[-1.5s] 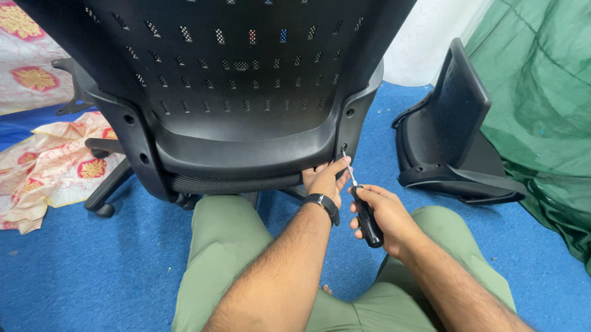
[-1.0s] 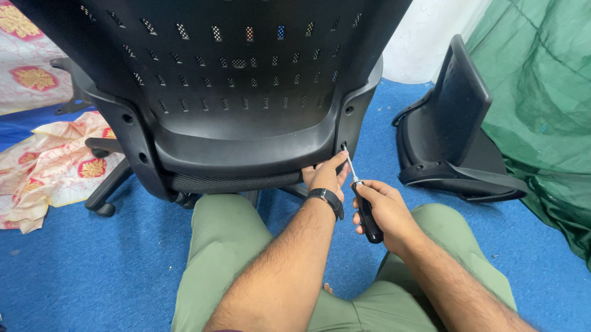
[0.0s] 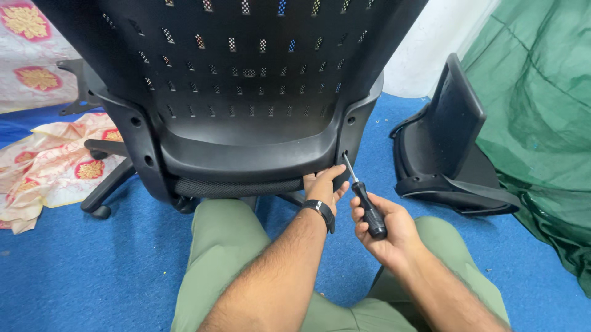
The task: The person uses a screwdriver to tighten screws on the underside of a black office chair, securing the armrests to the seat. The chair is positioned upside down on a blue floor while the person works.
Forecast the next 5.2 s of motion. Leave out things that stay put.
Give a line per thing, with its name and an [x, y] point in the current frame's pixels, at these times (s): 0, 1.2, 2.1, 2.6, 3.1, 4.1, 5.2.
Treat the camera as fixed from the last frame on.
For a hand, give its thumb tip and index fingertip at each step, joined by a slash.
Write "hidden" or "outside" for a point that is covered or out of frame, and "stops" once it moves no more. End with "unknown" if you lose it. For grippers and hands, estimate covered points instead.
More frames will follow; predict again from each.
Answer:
left hand: [343, 167]/[323, 161] [340, 172]/[323, 160] [339, 172]/[322, 159] [339, 173]/[319, 158] [339, 174]/[319, 158] stops
right hand: [369, 193]/[358, 195] [362, 190]/[354, 202] [363, 192]/[355, 201] [365, 190]/[350, 199] [363, 198]/[356, 201] [356, 197]/[359, 197] [367, 185]/[360, 189]

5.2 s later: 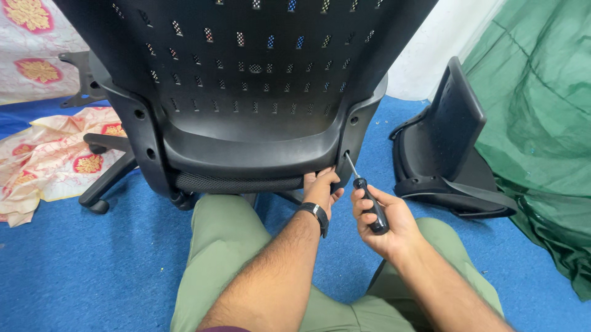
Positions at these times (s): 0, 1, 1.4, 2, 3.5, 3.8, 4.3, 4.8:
right hand: [369, 185]/[362, 190] [369, 184]/[359, 188] [357, 199]/[364, 191] [360, 201]/[366, 196] [362, 205]/[368, 186] [364, 204]/[370, 186] [366, 202]/[370, 185] [365, 196]/[369, 202]

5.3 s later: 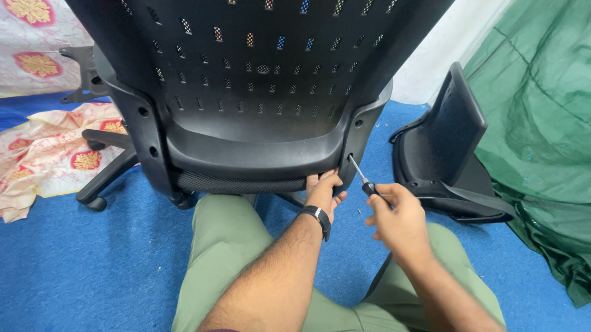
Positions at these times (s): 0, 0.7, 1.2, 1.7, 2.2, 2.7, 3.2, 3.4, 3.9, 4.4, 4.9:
right hand: [374, 198]/[376, 191] [375, 195]/[373, 189] [370, 207]/[376, 186] [366, 205]/[369, 190] [383, 189]/[376, 187] [378, 204]/[383, 190] [375, 198]/[376, 202] [375, 207]/[381, 188] [382, 188]/[376, 188] [377, 202]/[384, 191] [377, 193]/[372, 199]

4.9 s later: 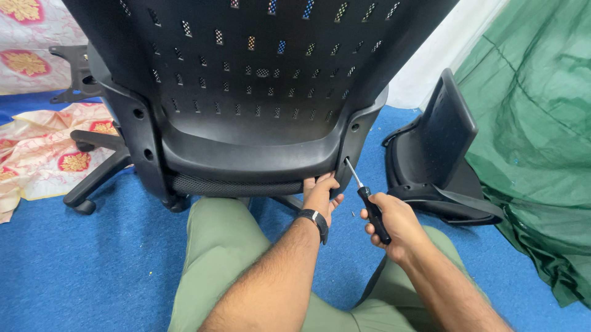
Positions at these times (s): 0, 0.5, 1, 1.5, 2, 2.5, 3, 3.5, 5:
right hand: [372, 198]/[368, 203] [362, 213]/[370, 198] [368, 196]/[365, 188] [366, 210]/[373, 194] [374, 196]/[367, 199] [373, 204]/[379, 192] [367, 210]/[371, 199] [374, 196]/[371, 194] [374, 196]/[373, 192]

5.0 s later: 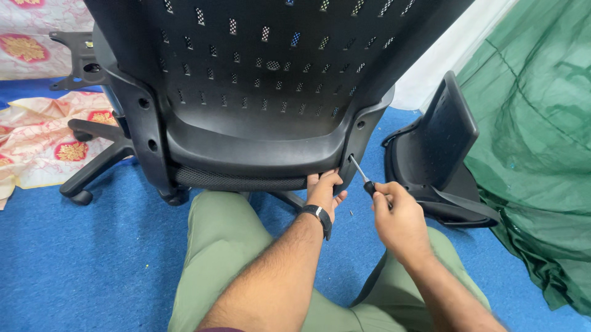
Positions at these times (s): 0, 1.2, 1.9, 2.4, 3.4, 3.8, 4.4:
black-handled screwdriver: [372, 191] [370, 195] [368, 199] [369, 201] [360, 202] stops
left hand: [340, 179]/[326, 159] [340, 180]/[326, 160] [339, 179]/[329, 160] [336, 184]/[324, 160] [349, 174]/[323, 158] stops
right hand: [376, 193]/[375, 189] [367, 208]/[372, 188] [364, 203]/[365, 196] [378, 195]/[369, 196] [357, 208]/[357, 199] [365, 204]/[359, 201] [364, 201]/[359, 200]

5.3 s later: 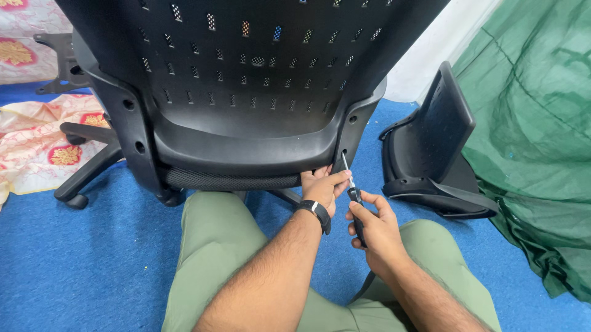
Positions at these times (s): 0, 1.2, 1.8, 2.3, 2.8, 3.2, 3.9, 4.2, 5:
black-handled screwdriver: [356, 200] [363, 195] [366, 196] [361, 189] [363, 188] [360, 194] [364, 189] [364, 187] [366, 197]
left hand: [348, 174]/[316, 154] [348, 169]/[319, 157] [335, 158]/[319, 158] [315, 148]/[324, 151] [319, 153]/[324, 152] [319, 156]/[323, 156] [316, 157]/[322, 153] [318, 161]/[323, 154] [322, 163]/[323, 161]
right hand: [352, 205]/[354, 197] [356, 201]/[365, 192] [366, 185]/[358, 200] [358, 193]/[363, 178] [358, 191]/[366, 179] [361, 195]/[362, 192] [365, 193]/[370, 189] [364, 187]/[370, 189] [369, 187]/[368, 197]

